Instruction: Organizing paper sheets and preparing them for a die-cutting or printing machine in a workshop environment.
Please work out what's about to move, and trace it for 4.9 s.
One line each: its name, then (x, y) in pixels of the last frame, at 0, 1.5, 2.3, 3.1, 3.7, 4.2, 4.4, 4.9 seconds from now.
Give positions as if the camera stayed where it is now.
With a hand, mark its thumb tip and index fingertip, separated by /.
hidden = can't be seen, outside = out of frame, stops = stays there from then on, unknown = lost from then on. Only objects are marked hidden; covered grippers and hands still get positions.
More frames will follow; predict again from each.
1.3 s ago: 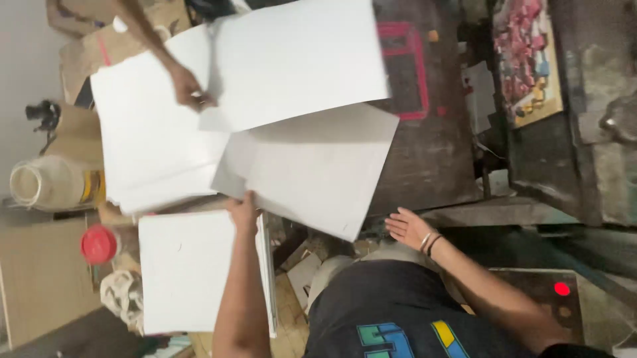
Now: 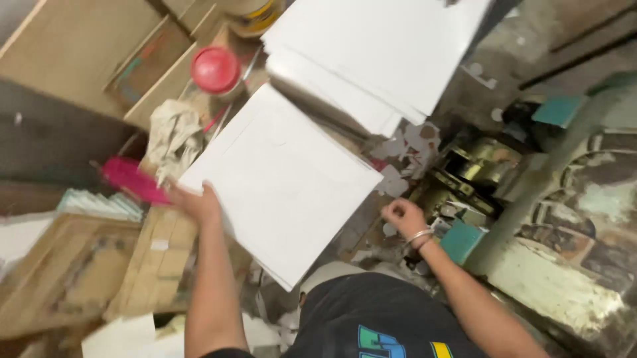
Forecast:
white paper sheet: hidden (342, 177) (286, 185) (380, 185) (380, 185) hidden hidden hidden
white paper sheet: hidden (525, 160) hidden hidden (436, 174) (301, 171) (296, 170) (300, 166)
left hand: (204, 183)/(166, 181) (254, 182)/(251, 177) (247, 224)/(233, 228) outside (391, 154)/(383, 150) (221, 196)/(215, 194) (218, 178)/(173, 179) (212, 184)/(176, 176)
right hand: (384, 211)/(390, 212) (396, 223)/(391, 222) (416, 241)/(419, 247) (460, 283)/(451, 285) (462, 260)/(439, 260) (389, 183)/(390, 172) (386, 180)/(398, 155) (403, 218)/(410, 196)

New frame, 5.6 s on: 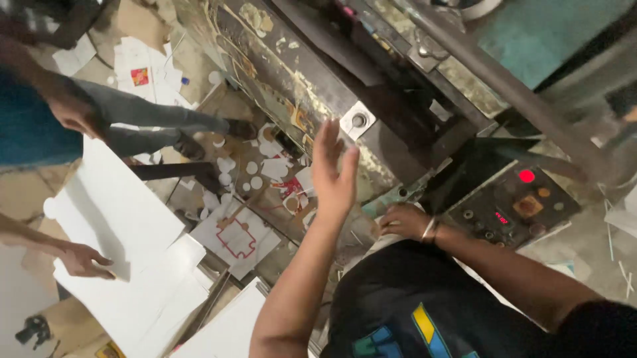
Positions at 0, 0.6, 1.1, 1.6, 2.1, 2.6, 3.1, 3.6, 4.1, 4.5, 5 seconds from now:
white paper sheet: hidden (251, 253) outside outside (226, 353) (226, 353) (226, 353) hidden hidden hidden hidden
white paper sheet: (114, 209) (114, 209) (114, 209) (219, 109) (273, 57) (306, 26) (242, 248) outside outside (239, 337) (239, 337)
left hand: (356, 150)/(326, 122) (227, 282)/(217, 277) outside outside (260, 305)/(246, 310) (356, 76)/(321, 84) (227, 285)/(220, 281) outside outside outside (359, 132)/(332, 109)
right hand: (381, 235)/(382, 233) (376, 209)/(374, 208) (272, 271)/(269, 267) (275, 259)/(259, 255) (371, 229)/(378, 227) (399, 223)/(400, 222) (364, 203)/(362, 210) (254, 276)/(251, 271) (266, 267)/(256, 269) (337, 259)/(337, 249) (386, 219)/(388, 216)

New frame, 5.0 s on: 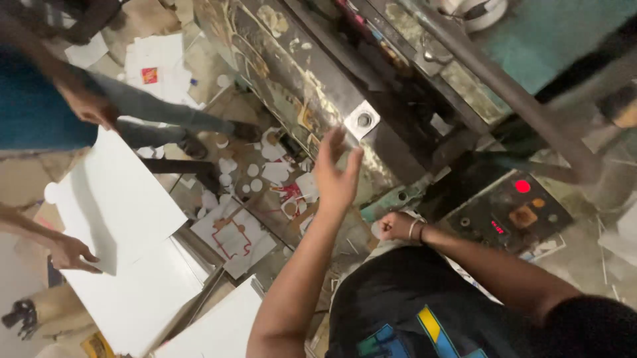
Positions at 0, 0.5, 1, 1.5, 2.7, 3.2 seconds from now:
white paper sheet: hidden (297, 168) (209, 357) outside outside outside
white paper sheet: (117, 199) (117, 199) (117, 199) hidden (294, 67) (240, 234)
left hand: (358, 151)/(334, 129) (242, 224)/(247, 222) outside outside (339, 109)/(314, 114) (215, 304)/(213, 302)
right hand: (380, 235)/(382, 233) (388, 225)/(390, 226) (286, 268)/(286, 266) (269, 277)/(241, 271) (389, 232)/(393, 231) (345, 224)/(345, 230)

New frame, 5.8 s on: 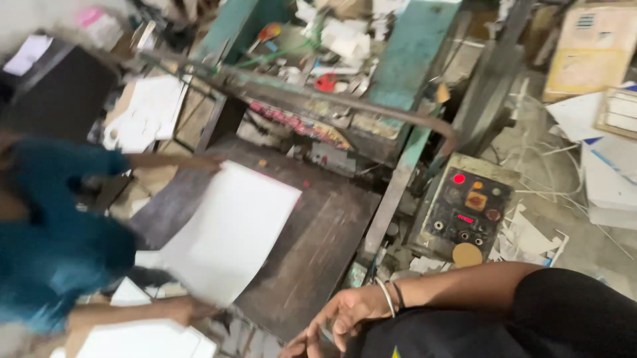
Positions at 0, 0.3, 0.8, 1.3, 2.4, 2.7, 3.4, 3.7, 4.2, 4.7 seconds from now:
white paper sheet: (231, 231) (231, 231) hidden hidden (253, 279) outside outside outside stops
white paper sheet: hidden hidden hidden hidden (200, 238) (200, 238) hidden hidden hidden (258, 201)
left hand: (293, 350)/(297, 348) (311, 355)/outside outside (305, 320)/(317, 312) (243, 345)/(236, 356) outside outside outside (311, 202)/(290, 195) (257, 264)/(259, 272)
right hand: (337, 326)/(315, 337) outside/(308, 353) (328, 344)/(309, 343) (321, 320)/(308, 326) (358, 231)/(362, 242) (318, 314)/(324, 320) outside/(314, 356) (321, 321)/(322, 318) (362, 260)/(364, 261) (375, 243)/(377, 248)

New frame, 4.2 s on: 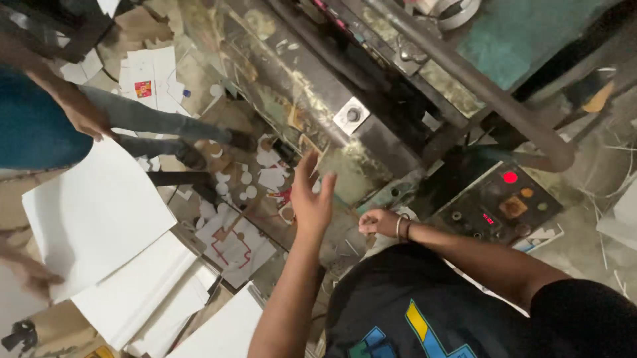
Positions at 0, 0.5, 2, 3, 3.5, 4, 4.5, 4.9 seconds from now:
white paper sheet: hidden (267, 129) outside outside hidden hidden hidden hidden
white paper sheet: (98, 214) (98, 214) hidden (255, 139) outside outside outside outside
left hand: (328, 172)/(306, 153) (252, 199)/(253, 204) outside (254, 200)/(257, 199) outside outside outside (292, 252)/(274, 236)
right hand: (360, 226)/(362, 225) (379, 209)/(379, 212) (302, 264)/(299, 256) (371, 216)/(370, 221) (276, 283)/(276, 280) (253, 286)/(240, 271) (262, 301)/(240, 295) (349, 268)/(344, 250)

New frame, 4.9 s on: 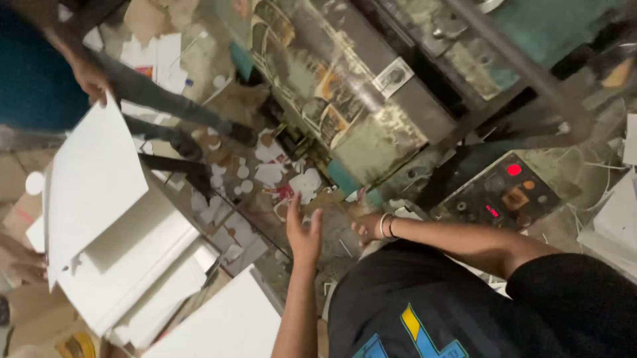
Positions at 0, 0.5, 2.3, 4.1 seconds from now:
white paper sheet: hidden (289, 89) hidden outside
white paper sheet: (95, 184) (95, 184) hidden (274, 227)
left hand: (315, 214)/(297, 198) (307, 131)/(302, 136) unknown
right hand: (362, 245)/(356, 228) (388, 214)/(385, 207) (382, 226)/(385, 225) (360, 212)/(367, 238)

